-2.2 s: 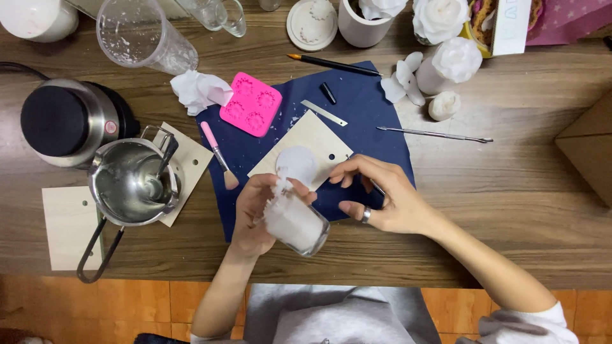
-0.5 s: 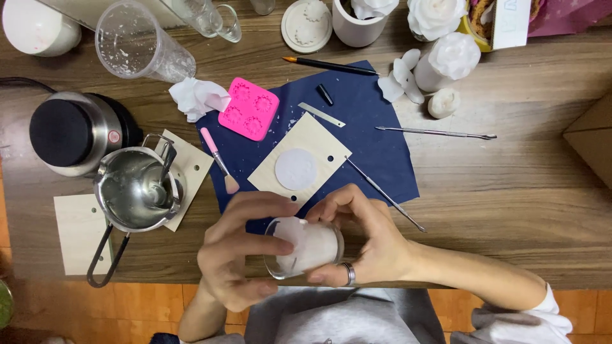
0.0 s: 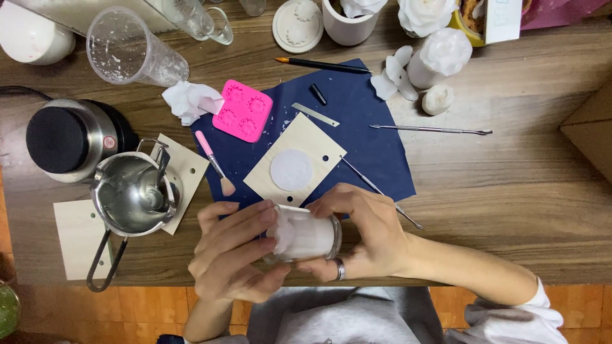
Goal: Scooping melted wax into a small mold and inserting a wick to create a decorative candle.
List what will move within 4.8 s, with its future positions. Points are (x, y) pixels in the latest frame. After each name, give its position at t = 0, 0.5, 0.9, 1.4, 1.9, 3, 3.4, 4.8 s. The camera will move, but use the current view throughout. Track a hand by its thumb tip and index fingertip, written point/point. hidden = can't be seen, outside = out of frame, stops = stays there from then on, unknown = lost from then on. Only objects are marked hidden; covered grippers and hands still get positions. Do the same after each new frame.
small glass candle with white wax flower: (303, 235) (306, 239) (307, 242) (304, 224) (301, 200) (301, 192) (299, 181) (297, 171)
left hand: (283, 266)/(273, 243) (292, 266)/(274, 254) (293, 267)/(275, 260) (301, 246)/(280, 239) (302, 219)/(291, 202) (305, 211)/(290, 194) (303, 196)/(295, 180) (301, 186)/(297, 173)
right hand: (301, 271)/(319, 212) (302, 276)/(325, 217) (305, 277)/(328, 222) (307, 259)/(324, 204) (306, 228)/(315, 174) (306, 219)/(304, 166) (299, 200)/(299, 153) (301, 190)/(300, 148)

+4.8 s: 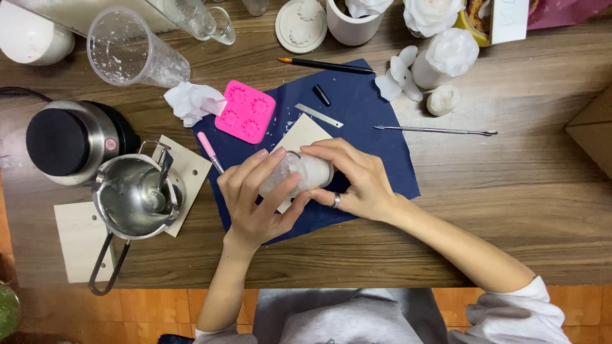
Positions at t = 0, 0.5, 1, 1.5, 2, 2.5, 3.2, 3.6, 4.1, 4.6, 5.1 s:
small glass candle with white wax flower: (300, 172) (301, 172) (304, 171) (312, 162) (312, 168) (311, 173) (309, 178) (305, 181) stops
left hand: (305, 187)/(301, 175) (306, 188)/(303, 177) (307, 188)/(305, 175) (322, 186)/(256, 139) (341, 183)/(277, 129) (343, 185)/(296, 134) (343, 187)/(304, 144) (339, 202)/(305, 143) (334, 202)/(310, 150) (319, 200)/(307, 151) (315, 200)/(308, 149)
right hand: (305, 191)/(303, 149) (304, 191)/(304, 149) (306, 189)/(305, 149) (313, 180)/(321, 139) (313, 181)/(326, 148) (312, 184)/(325, 152) (309, 191)/(323, 155) (315, 193)/(315, 156) (314, 204)/(312, 161) stops

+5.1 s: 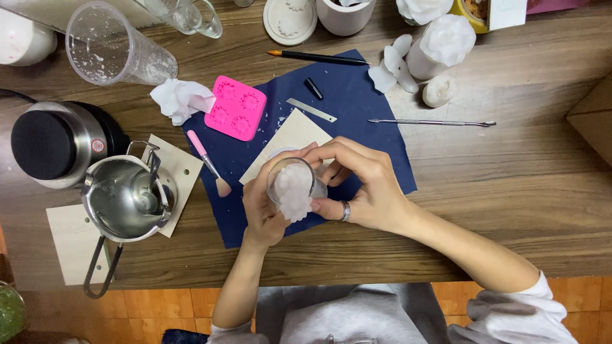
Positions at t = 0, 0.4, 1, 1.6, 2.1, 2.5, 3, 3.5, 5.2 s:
small glass candle with white wax flower: (295, 185) (292, 184) (290, 195) (290, 195) (273, 176) (287, 185) (263, 74) (240, 45) (236, 46)
left hand: (305, 203)/(298, 149) (308, 200)/(291, 149) (315, 216)/(282, 164) (315, 218)/(283, 165) (308, 181)/(252, 165) (275, 172)/(265, 190) (210, 236)/(199, 208) (211, 246)/(209, 233) (181, 149)/(195, 144)
right hand: (303, 205)/(305, 164) (307, 204)/(317, 156) (323, 196)/(301, 222) (327, 191)/(305, 218) (310, 183)/(301, 136) (280, 195)/(287, 171) (254, 102)/(241, 62) (232, 73)/(229, 35) (286, 57)/(283, 21)

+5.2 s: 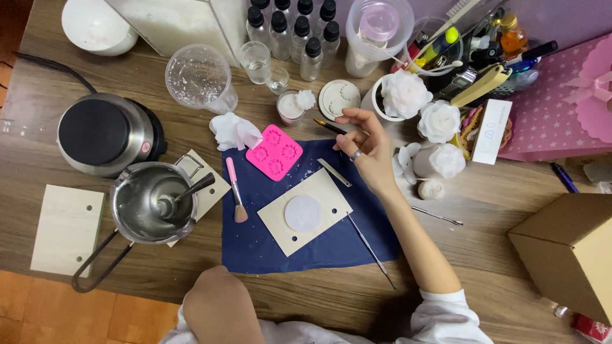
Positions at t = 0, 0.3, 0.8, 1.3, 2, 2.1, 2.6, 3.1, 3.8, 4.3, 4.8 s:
long metal spoon: (185, 194) (185, 194) (185, 194) (185, 194) (185, 194) (185, 194) (182, 196) (176, 191) (200, 185) (277, 183) (350, 199)
left hand: (227, 175)/(240, 175) (194, 129)/(203, 132) unknown
right hand: (338, 136)/(345, 112) (338, 137)/(344, 113) (334, 138)/(338, 113) (334, 141)/(339, 114) (327, 188)/(320, 183) (315, 192)/(311, 188) (204, 197)/(201, 169) (190, 184)/(186, 182) (228, 163)/(220, 168) (326, 169)/(312, 167) (392, 198)/(377, 192)

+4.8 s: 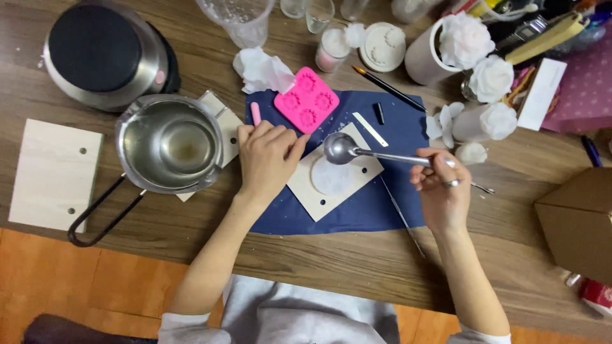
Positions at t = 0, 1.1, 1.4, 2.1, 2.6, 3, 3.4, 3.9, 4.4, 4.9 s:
long metal spoon: (387, 157) (393, 165) (370, 171) (374, 179) (374, 181) (373, 183) (375, 184) (374, 187) (373, 189) (372, 194)
left hand: (307, 135)/(290, 151) (303, 138)/(309, 139) (306, 141)/(309, 142) (307, 142)/(309, 142) (308, 143)/(309, 144) (312, 143)/(309, 147) (316, 151)/(312, 153) (317, 156)/(313, 158) stops
right hand: (441, 155)/(420, 150) (449, 169)/(429, 162) (420, 173)/(404, 167) (421, 183)/(404, 177) (418, 188)/(402, 182) (417, 191)/(400, 186) (420, 193)/(403, 189) (419, 197)/(402, 193) (417, 200)/(400, 195) (413, 207)/(396, 204)

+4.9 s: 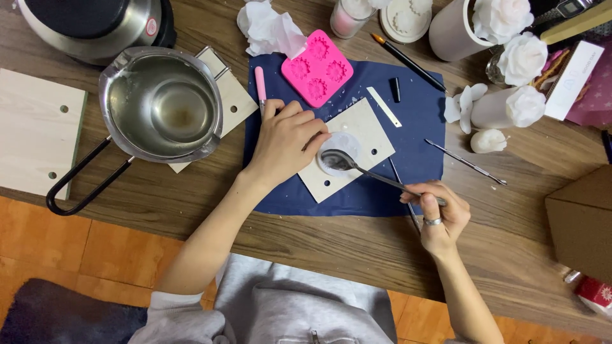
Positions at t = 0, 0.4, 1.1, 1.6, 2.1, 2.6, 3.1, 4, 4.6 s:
long metal spoon: (382, 179) (381, 179) (381, 182) (380, 183) (380, 185) (379, 181) (383, 175) (382, 172) (363, 193)
right hand: (426, 195)/(408, 191) (427, 196)/(409, 191) (428, 197)/(408, 193) (427, 204)/(407, 198) (428, 210)/(407, 204) (426, 201)/(407, 194) (429, 198)/(411, 190) (428, 197)/(410, 189) (392, 235)/(381, 223)

